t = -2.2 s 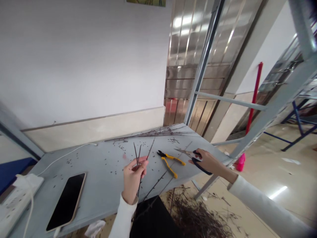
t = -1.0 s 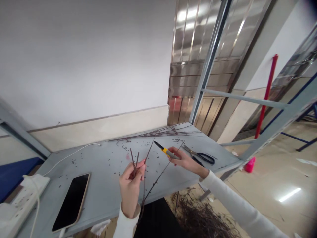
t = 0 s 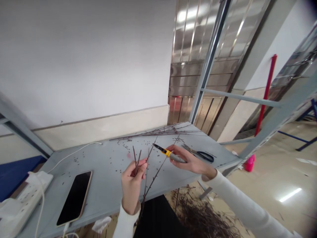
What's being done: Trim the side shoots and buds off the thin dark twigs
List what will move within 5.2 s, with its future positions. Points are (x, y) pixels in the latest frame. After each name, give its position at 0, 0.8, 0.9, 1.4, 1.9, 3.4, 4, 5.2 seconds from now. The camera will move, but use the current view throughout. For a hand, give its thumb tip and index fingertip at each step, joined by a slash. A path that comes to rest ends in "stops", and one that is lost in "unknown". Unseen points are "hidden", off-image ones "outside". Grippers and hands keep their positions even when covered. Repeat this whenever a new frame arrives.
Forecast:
bunch of thin dark twigs: (136, 171) (142, 173) (144, 173) (143, 167) (140, 167) (140, 172) (146, 172) (138, 173)
yellow-handled cutting pliers: (168, 153) (168, 152) (166, 152) (162, 154) (166, 163) (169, 159) (167, 157) (170, 155)
left hand: (146, 163)/(146, 160) (152, 166)/(152, 166) (154, 166)/(153, 166) (152, 161)/(151, 160) (150, 161)/(150, 158) (150, 165)/(151, 161) (152, 165)/(153, 160) (150, 164)/(153, 164)
right hand: (172, 163)/(166, 154) (168, 160)/(166, 149) (167, 157)/(165, 147) (164, 164)/(161, 152) (167, 176)/(162, 167) (173, 171)/(172, 165) (170, 172)/(170, 166) (174, 162)/(172, 155)

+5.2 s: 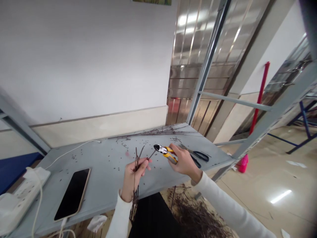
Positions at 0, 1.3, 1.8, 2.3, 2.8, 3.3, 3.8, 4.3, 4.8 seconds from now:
bunch of thin dark twigs: (136, 169) hidden (139, 168) (141, 171) (134, 170) (133, 168) (140, 170) (128, 169) (140, 172)
yellow-handled cutting pliers: (167, 152) (162, 160) (161, 163) (163, 163) (166, 157) (168, 170) (166, 164) (167, 171) (168, 175)
right hand: (171, 160)/(169, 153) (161, 170)/(161, 164) (166, 183)/(161, 174) (165, 178)/(161, 170) (171, 164)/(169, 156) (179, 190)/(171, 182) (168, 174)/(166, 167) (173, 181)/(171, 175) (175, 198)/(168, 186)

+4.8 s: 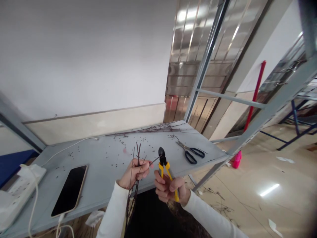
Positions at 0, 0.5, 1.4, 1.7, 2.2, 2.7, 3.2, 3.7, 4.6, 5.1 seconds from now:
bunch of thin dark twigs: (138, 168) (140, 170) (137, 165) (136, 165) (130, 166) (138, 170) (139, 171) (136, 171) (135, 168) (132, 167)
yellow-handled cutting pliers: (165, 171) (165, 155) (162, 162) (164, 154) (166, 162) (167, 171) (166, 157) (164, 161) (164, 166) (167, 159)
left hand: (150, 163)/(153, 169) (149, 160)/(152, 169) (148, 159)/(150, 162) (146, 159)/(148, 163) (146, 159)/(146, 163) (150, 169)/(153, 181) (150, 162)/(152, 170) (147, 162)/(150, 167) (146, 160)/(148, 170) (145, 160)/(145, 172)
right hand: (172, 192)/(165, 182) (166, 168)/(166, 162) (164, 177)/(162, 169) (167, 161)/(167, 155) (172, 173)/(171, 168) (173, 191)/(166, 179) (169, 169)/(168, 161) (168, 178)/(168, 172) (169, 184)/(165, 175) (172, 168)/(171, 162)

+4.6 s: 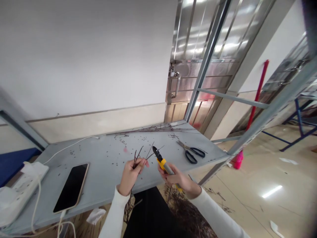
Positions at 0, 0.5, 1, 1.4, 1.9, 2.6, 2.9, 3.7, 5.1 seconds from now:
bunch of thin dark twigs: (134, 166) (132, 166) (123, 165) (128, 161) (131, 163) (119, 158) (127, 163) (125, 165) (135, 157)
yellow-handled cutting pliers: (163, 164) (167, 158) (169, 175) (206, 158) (169, 151) (159, 160) stops
left hand: (146, 158)/(148, 168) (145, 158)/(144, 170) (135, 153)/(135, 163) (137, 152)/(139, 159) (139, 155)/(140, 161) (127, 146)/(126, 150) (133, 145)/(132, 150) (132, 146)/(132, 149) (143, 151)/(141, 152)
right hand: (168, 182)/(164, 174) (172, 167)/(171, 160) (174, 195)/(174, 184) (206, 159)/(197, 151) (169, 160)/(170, 156) (152, 167)/(143, 164) (129, 194)/(129, 178) (125, 199)/(123, 195) (190, 155)/(191, 151)

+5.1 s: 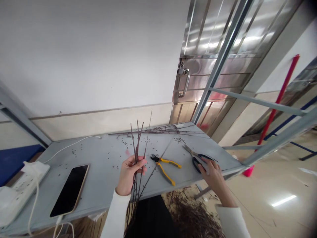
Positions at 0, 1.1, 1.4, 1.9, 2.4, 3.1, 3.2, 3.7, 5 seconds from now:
bunch of thin dark twigs: (136, 165) (133, 174) (135, 174) (139, 177) (138, 179) (149, 185) (149, 185) (136, 181) (132, 180)
black-handled scissors: (199, 158) (171, 170) (169, 175) (172, 175) (174, 175) (175, 173) (176, 173) (165, 170) (195, 161)
left hand: (146, 160)/(143, 160) (142, 169)/(141, 169) (144, 170)/(144, 169) (148, 171)/(147, 174) (145, 173)/(145, 177) (149, 183)/(153, 176) (149, 182)/(153, 177) (146, 175)/(146, 174) (142, 171)/(142, 169)
right hand: (199, 164)/(200, 159) (166, 172)/(167, 168) (166, 181)/(164, 173) (163, 179)/(166, 168) (167, 171)/(173, 169) (172, 175)/(179, 174) (172, 174)/(178, 172) (157, 174)/(164, 167) (168, 181)/(168, 165)

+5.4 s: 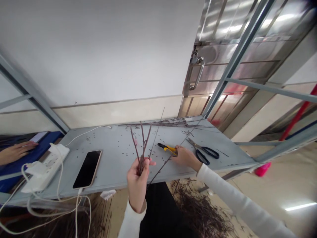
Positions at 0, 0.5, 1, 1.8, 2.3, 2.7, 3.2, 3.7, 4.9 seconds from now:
bunch of thin dark twigs: (141, 168) (140, 170) (142, 170) (143, 168) (138, 168) (143, 168) (142, 168) (145, 165) (151, 166)
yellow-handled cutting pliers: (169, 149) (168, 159) (165, 159) (162, 159) (162, 166) (173, 171) (169, 158) (170, 158) (176, 172)
left hand: (148, 159)/(149, 160) (150, 161)/(150, 164) (152, 161)/(154, 165) (151, 159)/(152, 163) (146, 160)/(148, 165) (151, 163)/(152, 171) (155, 159)/(154, 168) (156, 160)/(156, 161) (162, 166)/(158, 173)
right hand: (172, 157)/(174, 151) (178, 172)/(165, 161) unknown

